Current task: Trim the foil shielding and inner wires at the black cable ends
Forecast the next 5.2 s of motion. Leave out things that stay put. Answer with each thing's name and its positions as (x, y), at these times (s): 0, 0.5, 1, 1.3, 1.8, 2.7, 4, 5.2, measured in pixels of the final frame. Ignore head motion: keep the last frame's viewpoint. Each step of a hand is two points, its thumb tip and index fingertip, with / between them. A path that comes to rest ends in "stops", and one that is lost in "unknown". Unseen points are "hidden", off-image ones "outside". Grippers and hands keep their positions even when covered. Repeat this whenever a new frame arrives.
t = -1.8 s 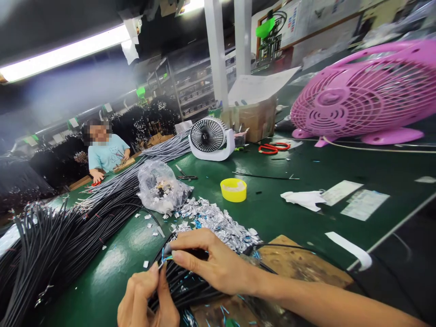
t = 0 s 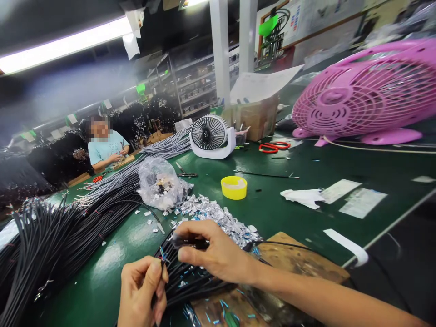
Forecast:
black thread snips: (195, 243) (196, 242) (196, 230) (196, 231) (199, 223) (200, 230) (204, 226) (196, 244)
black cable with exposed wires: (162, 264) (175, 273) (179, 262) (180, 268) (177, 281) (181, 268) (181, 273) (174, 261)
left hand: (160, 259)/(166, 289) (179, 269)/(183, 287) (177, 264)/(183, 279) (180, 265)/(176, 283) (171, 273)/(181, 290) (180, 264)/(179, 284) (175, 263)/(183, 285) (178, 261)/(183, 263)
right hand: (171, 249)/(177, 254) (178, 262)/(195, 270) (180, 247)/(196, 254) (182, 249)/(196, 259) (183, 234)/(199, 244) (181, 249)/(193, 255) (181, 224)/(201, 239) (188, 247)/(188, 254)

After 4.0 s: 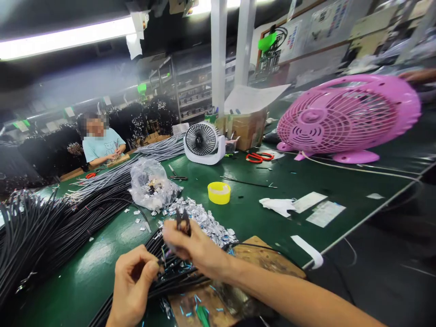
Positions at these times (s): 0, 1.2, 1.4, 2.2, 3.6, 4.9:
black thread snips: (183, 224) (176, 241) (179, 242) (186, 242) (180, 236) (183, 239)
black cable with exposed wires: (159, 266) (155, 256) (157, 254) (151, 253) (155, 256) (155, 252)
left hand: (154, 257)/(160, 277) (158, 255)/(163, 258) (158, 253)/(162, 261) (154, 251)/(157, 263) (157, 255)/(159, 271) (155, 250)/(161, 263)
right hand: (163, 221)/(180, 236) (168, 243)/(167, 249) (168, 244)/(166, 249) (165, 238)/(169, 249) (156, 242)/(170, 253) (160, 244)/(148, 238)

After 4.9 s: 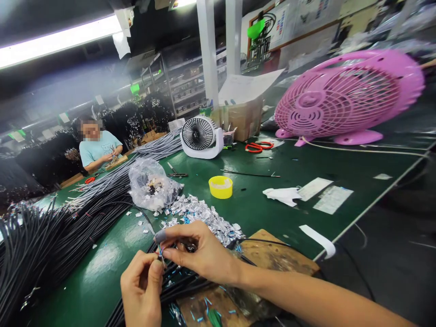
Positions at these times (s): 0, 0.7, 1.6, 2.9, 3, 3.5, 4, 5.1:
black thread snips: (187, 243) (188, 247) (183, 236) (176, 213) (177, 217) (174, 227) (179, 237) (200, 256)
black cable with exposed wires: (159, 260) (158, 259) (148, 267) (159, 238) (160, 239) (148, 243) (148, 244) (161, 263)
left hand: (158, 257)/(167, 269) (157, 262)/(160, 244) (148, 256)/(158, 253) (154, 241)/(158, 229) (159, 243)/(163, 236) (149, 243)/(154, 255) (149, 245)/(153, 256) (159, 251)/(161, 292)
right hand: (163, 251)/(151, 246) (166, 253)/(152, 234) (167, 237)/(153, 228) (156, 217)/(176, 230) (156, 220)/(179, 229) (159, 225)/(152, 222) (159, 234)/(159, 248) (175, 255)/(170, 263)

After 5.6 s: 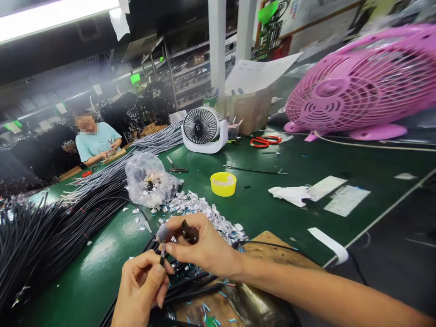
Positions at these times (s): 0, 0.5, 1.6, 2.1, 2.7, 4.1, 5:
black thread snips: (189, 233) (192, 269) (176, 279) (182, 244) (185, 247) (180, 241) (184, 245)
black cable with exposed wires: (162, 261) (150, 248) (139, 258) (159, 256) (158, 253) (151, 257) (145, 259)
left hand: (164, 261)/(169, 280) (144, 239)/(151, 255) (141, 240)/(148, 257) (158, 250)/(168, 277) (154, 252)/(162, 267) (146, 256)/(156, 259) (138, 260)/(144, 259)
right hand: (167, 246)/(161, 249) (168, 252)/(158, 252) (164, 251)/(161, 259) (164, 241)/(169, 255) (171, 244)/(176, 257) (155, 249)/(177, 261) (153, 243)/(161, 263)

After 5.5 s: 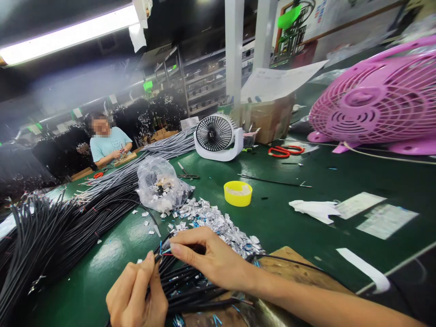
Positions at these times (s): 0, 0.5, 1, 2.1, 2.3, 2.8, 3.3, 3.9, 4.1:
black thread snips: (196, 248) (199, 251) (198, 253) (191, 233) (223, 189) (213, 198) (212, 195) stops
black cable with exposed wires: (156, 260) (156, 257) (155, 264) (167, 263) (162, 258) (172, 267) (169, 255) (167, 249) (167, 251)
left hand: (150, 260)/(157, 257) (159, 262)/(165, 266) (151, 248)/(161, 286) (178, 264)/(163, 278) (169, 256)/(161, 279) (180, 268)/(164, 282) (179, 261)/(168, 273) (168, 250)/(171, 250) (170, 252)/(174, 253)
right hand: (166, 243)/(184, 268) (169, 243)/(170, 260) (166, 246)/(171, 264) (168, 248)/(188, 259) (192, 193)/(206, 211) (182, 199)/(194, 218) (231, 181)/(235, 177) (225, 185)/(229, 181) (201, 193)/(200, 196)

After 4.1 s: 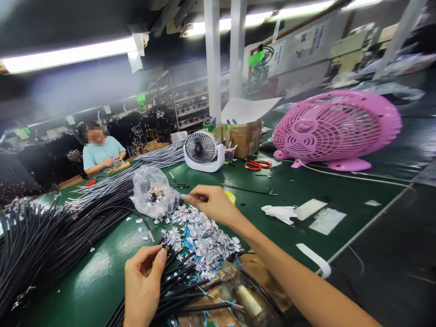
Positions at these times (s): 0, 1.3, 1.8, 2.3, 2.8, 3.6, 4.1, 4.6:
black thread snips: (201, 197) (187, 280) (188, 243) (195, 246) (192, 251) (190, 243) (187, 257) (188, 247)
black cable with exposed wires: (163, 249) (160, 247) (161, 253) (162, 259) (174, 269) (162, 258) (161, 257) (154, 257)
left hand: (167, 248)/(170, 251) (162, 245)/(165, 265) (164, 250)/(166, 270) (162, 256)/(167, 269) (177, 258)/(183, 279) (156, 258)/(167, 264) (157, 258)/(165, 260) (150, 259)/(159, 259)
right hand: (192, 199)/(191, 201) (175, 261)/(168, 267) (169, 241)/(178, 255) (171, 243)/(184, 259) (167, 252)/(179, 262) (169, 245)/(176, 257) (177, 258)/(181, 270) (170, 244)/(171, 263)

